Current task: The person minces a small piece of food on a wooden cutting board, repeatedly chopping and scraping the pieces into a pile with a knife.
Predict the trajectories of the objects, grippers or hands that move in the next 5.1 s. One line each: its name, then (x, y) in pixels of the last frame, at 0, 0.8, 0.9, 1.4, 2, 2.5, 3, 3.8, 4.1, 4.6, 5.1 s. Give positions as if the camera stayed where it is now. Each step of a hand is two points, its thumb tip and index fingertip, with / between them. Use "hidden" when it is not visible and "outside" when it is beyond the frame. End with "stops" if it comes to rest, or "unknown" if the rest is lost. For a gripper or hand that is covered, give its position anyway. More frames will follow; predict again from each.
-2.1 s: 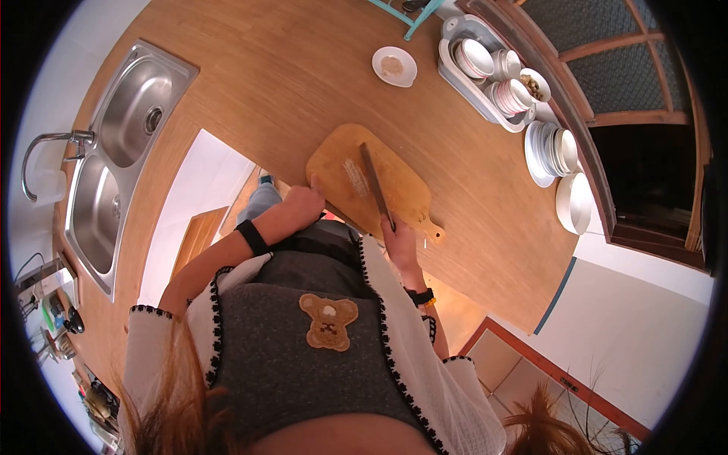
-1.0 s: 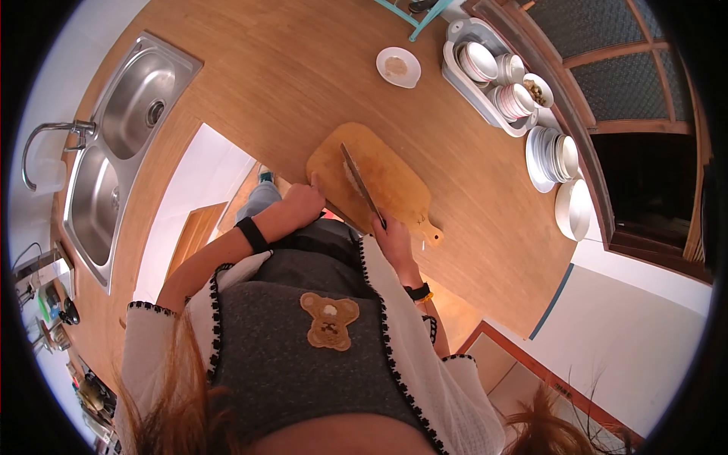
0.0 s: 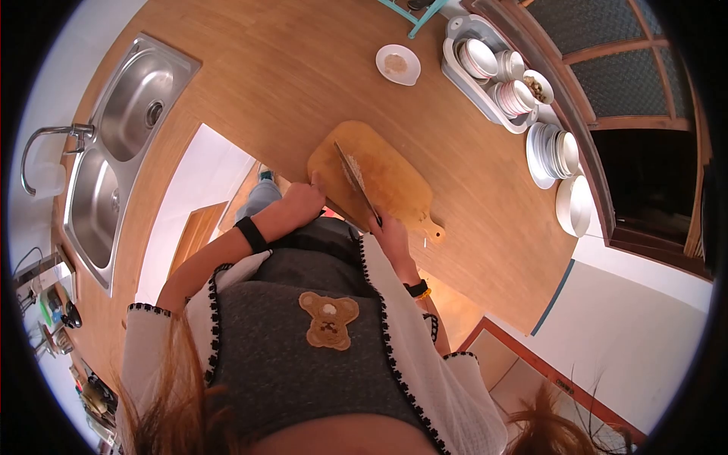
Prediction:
kitchen knife with dark handle: (356, 180) (352, 181) (352, 181) (350, 181) (339, 183) (356, 174) (358, 173) (364, 177) (377, 174) (358, 178) (356, 178)
left hand: (316, 201)/(318, 188) (315, 204)/(317, 187) (314, 204)/(317, 186) (314, 206)/(311, 194) (317, 204)/(315, 206) (320, 202)/(320, 193) (315, 203)/(315, 188) stops

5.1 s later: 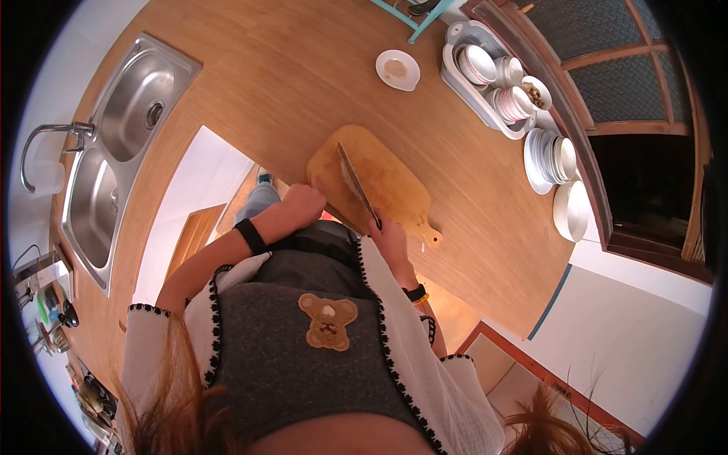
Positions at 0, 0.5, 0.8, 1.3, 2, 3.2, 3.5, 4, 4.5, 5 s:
kitchen knife with dark handle: (357, 183) (351, 185) (348, 185) (360, 186) (352, 184) (370, 156) (372, 155) (368, 152) (359, 162) (352, 160)
left hand: (316, 206)/(315, 194) (314, 212)/(315, 190) (314, 213)/(318, 190) (318, 213)/(321, 189) (316, 216)/(324, 191) (286, 208)/(309, 198) (293, 205)/(312, 187) (282, 205)/(291, 195) (292, 199)/(320, 173) (294, 202)/(323, 173)
right hand: (372, 218)/(373, 212) (366, 219)/(369, 210) (364, 219)/(366, 211) (373, 216)/(373, 209) (365, 220)/(369, 216) (343, 176)/(348, 178) (344, 176)/(349, 179) (340, 176)/(348, 179) (341, 190)/(347, 190) (337, 196)/(344, 196)

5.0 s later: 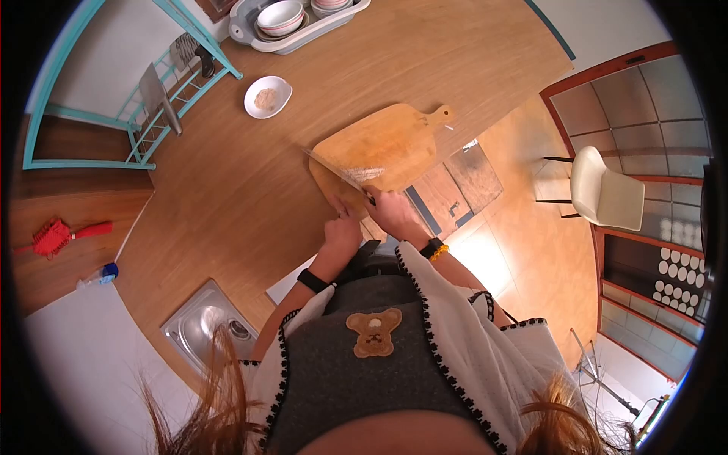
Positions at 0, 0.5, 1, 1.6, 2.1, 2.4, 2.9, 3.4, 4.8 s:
kitchen knife with dark handle: (339, 174) (348, 170) (355, 165) (362, 160) (368, 159) (371, 159) (392, 146) (365, 159) (351, 158)
left hand: (359, 235)/(342, 200) (353, 229)/(340, 201) (352, 230)/(340, 200) (352, 233)/(340, 201) (352, 228)/(339, 201) (350, 228)/(338, 201) (350, 225)/(338, 200) (349, 226)/(340, 201) (361, 237)/(351, 226)

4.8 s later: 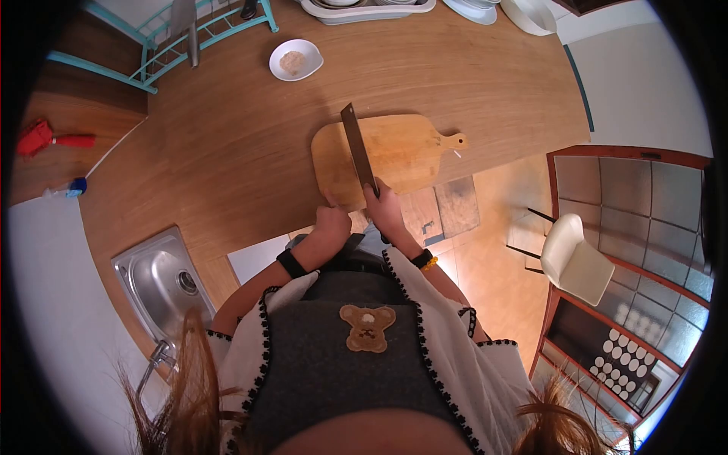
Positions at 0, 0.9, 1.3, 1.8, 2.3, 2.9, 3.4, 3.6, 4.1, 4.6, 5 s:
kitchen knife with dark handle: (359, 151) (350, 174) (356, 160) (363, 131) (361, 157) (405, 148) (406, 151) (381, 151) (362, 145) (353, 141) (348, 147)
left hand: (341, 231)/(334, 216) (346, 226)/(344, 228) (353, 219)/(344, 207) (352, 206)/(339, 186) (351, 208)/(339, 187) (347, 211)/(338, 186) (340, 223)/(340, 189) (335, 219)/(339, 190) (338, 219)/(341, 187) (344, 203)/(342, 192) (350, 202)/(347, 199)
right hand: (368, 186)/(369, 185) (386, 187)/(384, 183) (395, 171)/(392, 168) (391, 139)/(388, 134) (403, 158)/(391, 145) (416, 181)/(414, 188) (400, 182)/(404, 173) (374, 181)/(386, 166) (367, 178)/(371, 173) (364, 173)/(367, 168) (363, 178)/(365, 171)

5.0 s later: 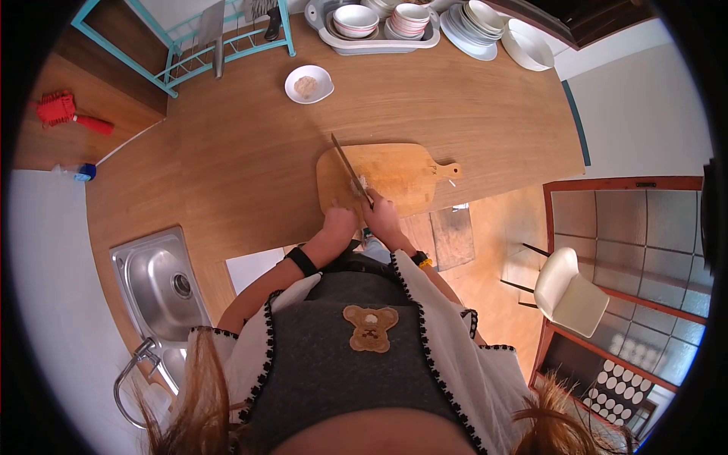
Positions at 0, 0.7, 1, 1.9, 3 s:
kitchen knife with dark handle: (350, 169) (352, 171) (357, 170) (361, 175) (368, 176)
right hand: (363, 199)/(364, 193) (365, 197)/(367, 194) (369, 199)/(371, 194) (377, 204)/(379, 199) (383, 204)/(385, 201)

